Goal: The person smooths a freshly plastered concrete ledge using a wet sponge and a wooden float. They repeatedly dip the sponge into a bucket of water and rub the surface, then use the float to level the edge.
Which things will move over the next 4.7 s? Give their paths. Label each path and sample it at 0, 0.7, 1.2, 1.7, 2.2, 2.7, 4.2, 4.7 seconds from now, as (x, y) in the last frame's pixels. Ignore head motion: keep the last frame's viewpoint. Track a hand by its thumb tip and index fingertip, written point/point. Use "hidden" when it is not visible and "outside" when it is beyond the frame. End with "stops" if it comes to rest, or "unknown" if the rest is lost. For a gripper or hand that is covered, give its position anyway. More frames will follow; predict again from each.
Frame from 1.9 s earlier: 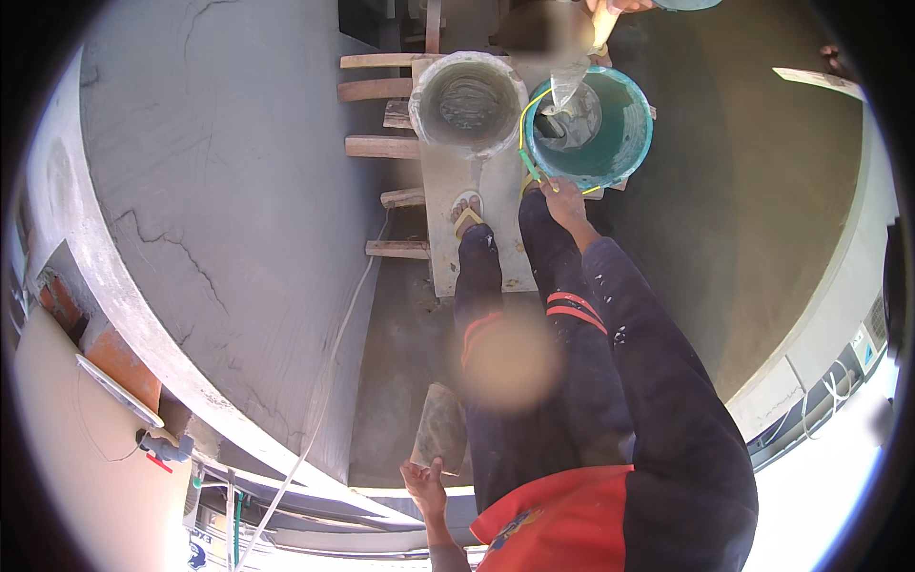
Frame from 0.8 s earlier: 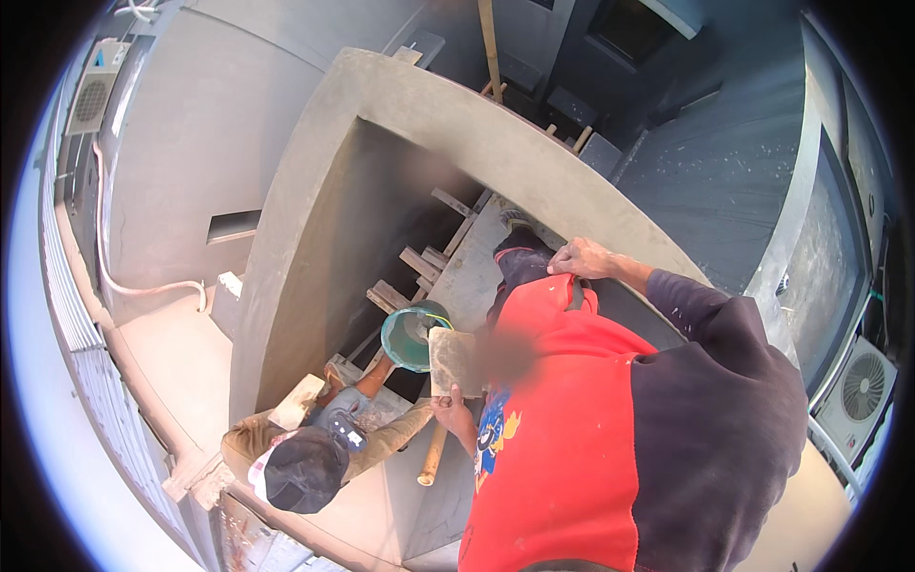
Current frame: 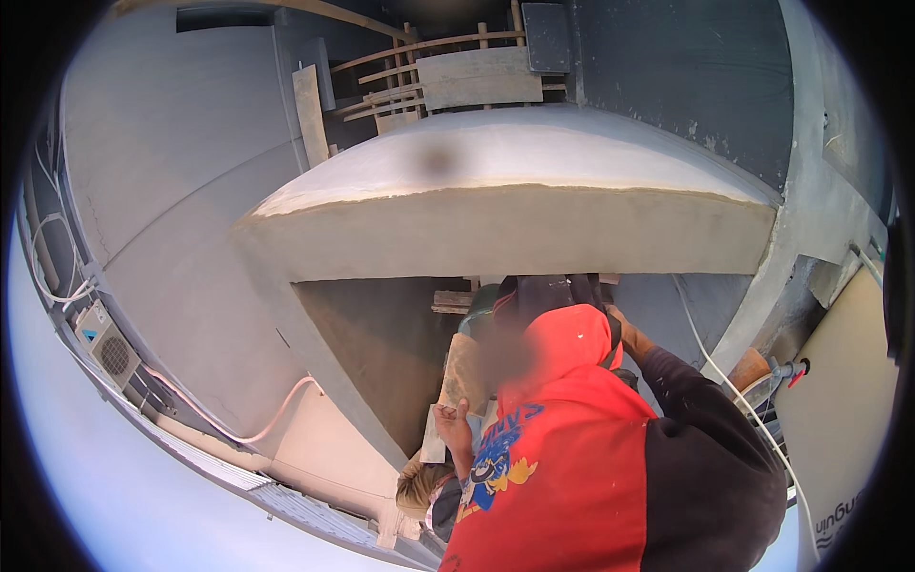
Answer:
folded brown paper smoothing pad: (463, 375) (445, 350) (449, 345) (451, 345) (498, 362) (495, 373) (468, 363) (437, 356)
left hand: (460, 403)/(448, 403) (432, 374)/(418, 379) (439, 371)/(430, 370) (449, 371)/(438, 366) (506, 385)/(501, 385) (499, 392)/(495, 391) (481, 382)/(472, 381) (431, 390)/(415, 378)
right hand: (590, 307)/(580, 313) (577, 296)/(586, 305) (601, 291)/(606, 289) (643, 275)/(646, 275) (631, 226)/(635, 222) (611, 233)/(615, 233) (615, 258)/(617, 258) (584, 286)/(585, 284)

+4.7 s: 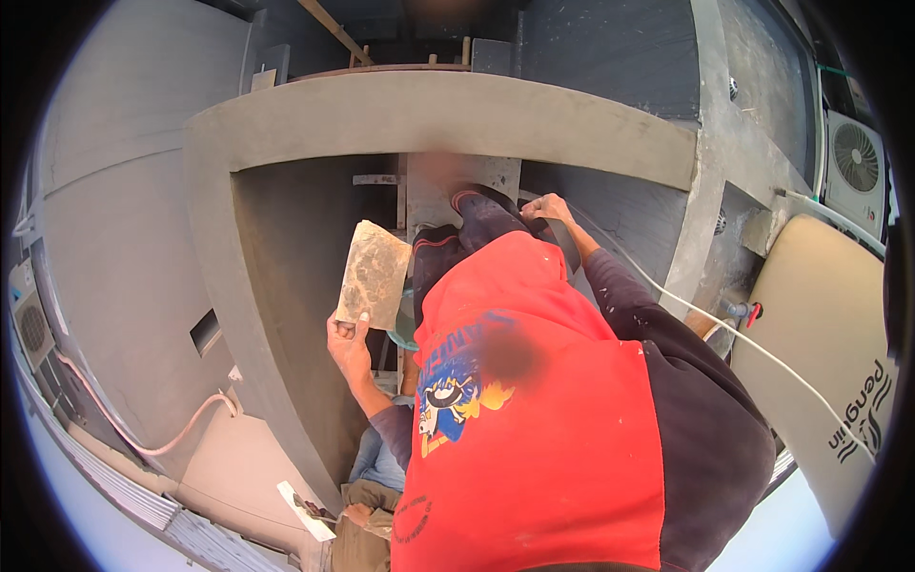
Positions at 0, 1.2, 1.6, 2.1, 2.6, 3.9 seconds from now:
folded brown paper smoothing pad: (373, 275) (656, 182) (718, 79) (643, 104) (633, 115) (625, 104)
left hand: (365, 316)/(346, 306) (501, 173)/(486, 148) (473, 80)/(454, 61) (474, 96)/(456, 76) stops
right hand: (527, 216)/(527, 217) (689, 190)/(667, 166) (720, 78)/(711, 79) (649, 109)/(653, 114) (637, 115)/(639, 124) (613, 94)/(624, 119)

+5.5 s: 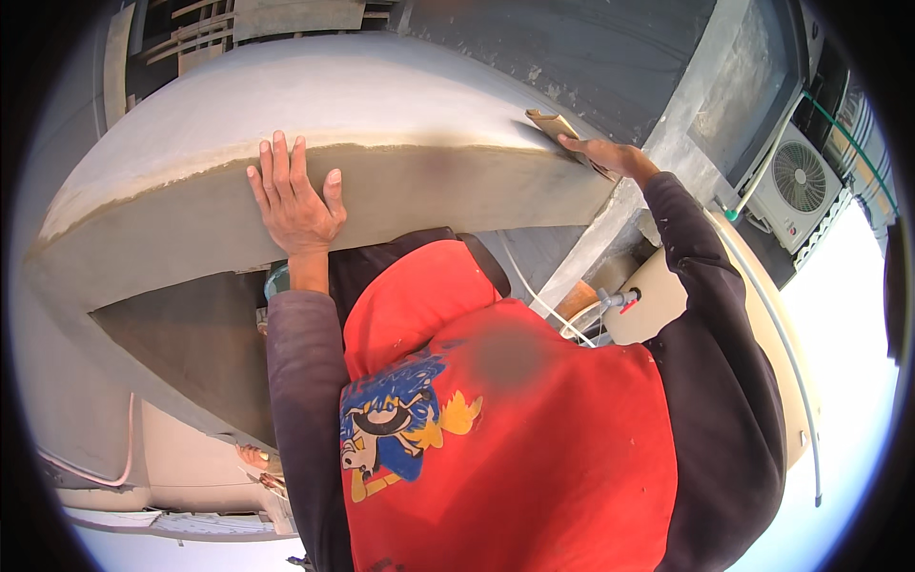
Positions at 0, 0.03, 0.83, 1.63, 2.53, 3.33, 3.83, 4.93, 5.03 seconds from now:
folded brown paper smoothing pad: (563, 139) (572, 143) (575, 136) (572, 131) (521, 131) (508, 129) (465, 127) (227, 152) (253, 151)
right hand: (546, 131)/(547, 150) (555, 132)/(553, 151) (574, 134)/(581, 147) (568, 128)/(574, 143) (512, 133)/(516, 133) (500, 150)/(514, 141) (469, 150)/(480, 135) (271, 164)/(253, 137) (289, 162)/(270, 136)

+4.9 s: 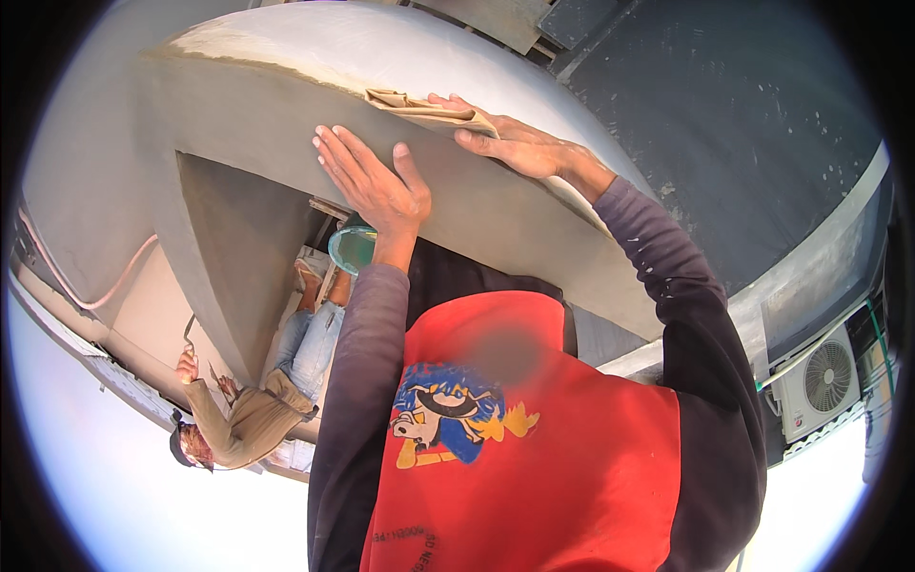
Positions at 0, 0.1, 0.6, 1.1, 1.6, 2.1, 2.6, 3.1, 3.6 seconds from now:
folded brown paper smoothing pad: (432, 114) (456, 130) (458, 131) (423, 118) (436, 127) (452, 145) (473, 144) (346, 95) hidden
right hand: (477, 156)/(454, 116) (494, 165)/(469, 126) (494, 162)/(465, 124) (459, 156)/(426, 112) (465, 163)/(434, 115) (473, 177)/(434, 130) (492, 167)/(452, 133) (375, 123)/(345, 95) unknown

